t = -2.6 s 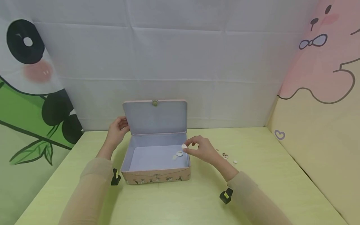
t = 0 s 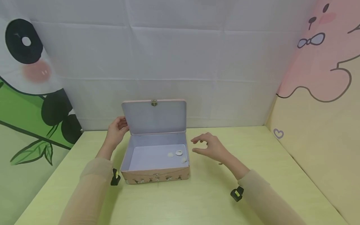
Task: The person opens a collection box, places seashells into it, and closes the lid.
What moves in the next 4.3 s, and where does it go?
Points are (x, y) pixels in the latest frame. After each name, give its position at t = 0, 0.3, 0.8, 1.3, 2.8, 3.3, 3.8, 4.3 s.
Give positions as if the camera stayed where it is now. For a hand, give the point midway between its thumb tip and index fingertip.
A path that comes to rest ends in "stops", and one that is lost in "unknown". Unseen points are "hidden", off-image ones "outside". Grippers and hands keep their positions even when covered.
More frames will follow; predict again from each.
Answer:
small dark-rimmed seashell: (220, 164) (220, 164) (220, 164) hidden (217, 161) (212, 152) (206, 144) (196, 141)
right hand: (187, 146) (198, 149) (210, 155) (214, 160) (213, 161) (209, 153) (203, 145) (192, 141)

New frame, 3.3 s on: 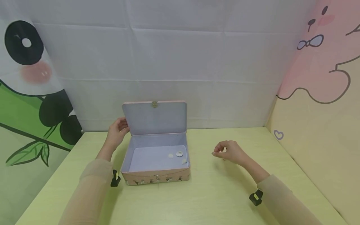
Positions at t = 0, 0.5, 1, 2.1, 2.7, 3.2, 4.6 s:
small dark-rimmed seashell: (213, 153) (206, 145) (196, 142) (172, 167) stops
right hand: (209, 154) (203, 146) (192, 142) (179, 149) (195, 147) (213, 147) (229, 161)

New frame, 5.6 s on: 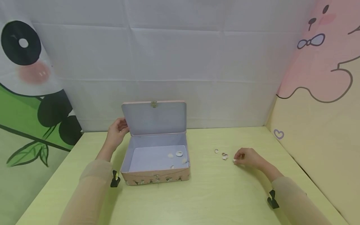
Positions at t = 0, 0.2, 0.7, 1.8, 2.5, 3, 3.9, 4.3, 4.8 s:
tiny white seashell: (235, 161) (234, 159) (228, 154) (204, 143) (181, 151) (178, 154) (180, 166) stops
right hand: (229, 160) (228, 159) (224, 154) (199, 144) (178, 151) (173, 154) (174, 151) (179, 149) (194, 146)

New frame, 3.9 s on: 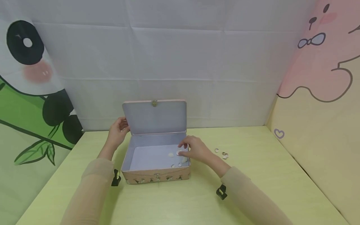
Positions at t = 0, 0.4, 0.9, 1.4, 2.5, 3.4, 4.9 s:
right hand: (174, 150) (179, 148) (194, 146) (212, 147) (221, 154) (219, 157) (215, 154)

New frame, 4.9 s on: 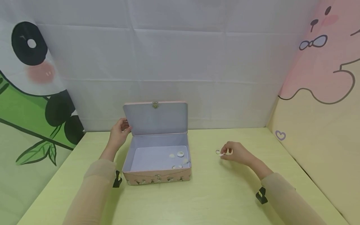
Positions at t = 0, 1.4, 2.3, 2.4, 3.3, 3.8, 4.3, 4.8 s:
small white seashell: (221, 155) (194, 143) (180, 152) (180, 151) (183, 151) stops
right hand: (216, 155) (189, 144) (176, 152) (176, 152) (180, 147) (188, 145) (201, 145) (215, 146)

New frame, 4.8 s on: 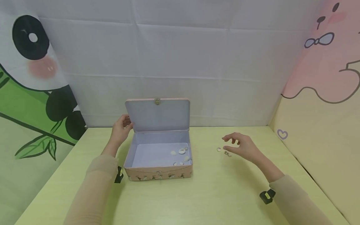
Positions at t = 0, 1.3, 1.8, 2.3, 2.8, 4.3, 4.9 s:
small brown-edged seashell: (229, 155) (229, 155) (229, 154) (228, 153) (226, 149) (193, 140) (182, 145)
right hand: (218, 144) (224, 155) (223, 155) (223, 153) (220, 150) (188, 140) (177, 146)

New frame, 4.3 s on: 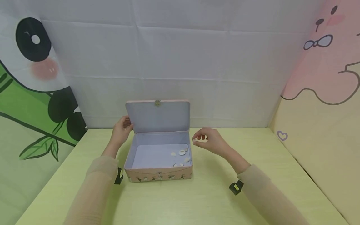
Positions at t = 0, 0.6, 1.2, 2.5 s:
small brown-edged seashell: (193, 141) (183, 146) hidden (171, 165)
right hand: (189, 141) (177, 147) (177, 148) (188, 145)

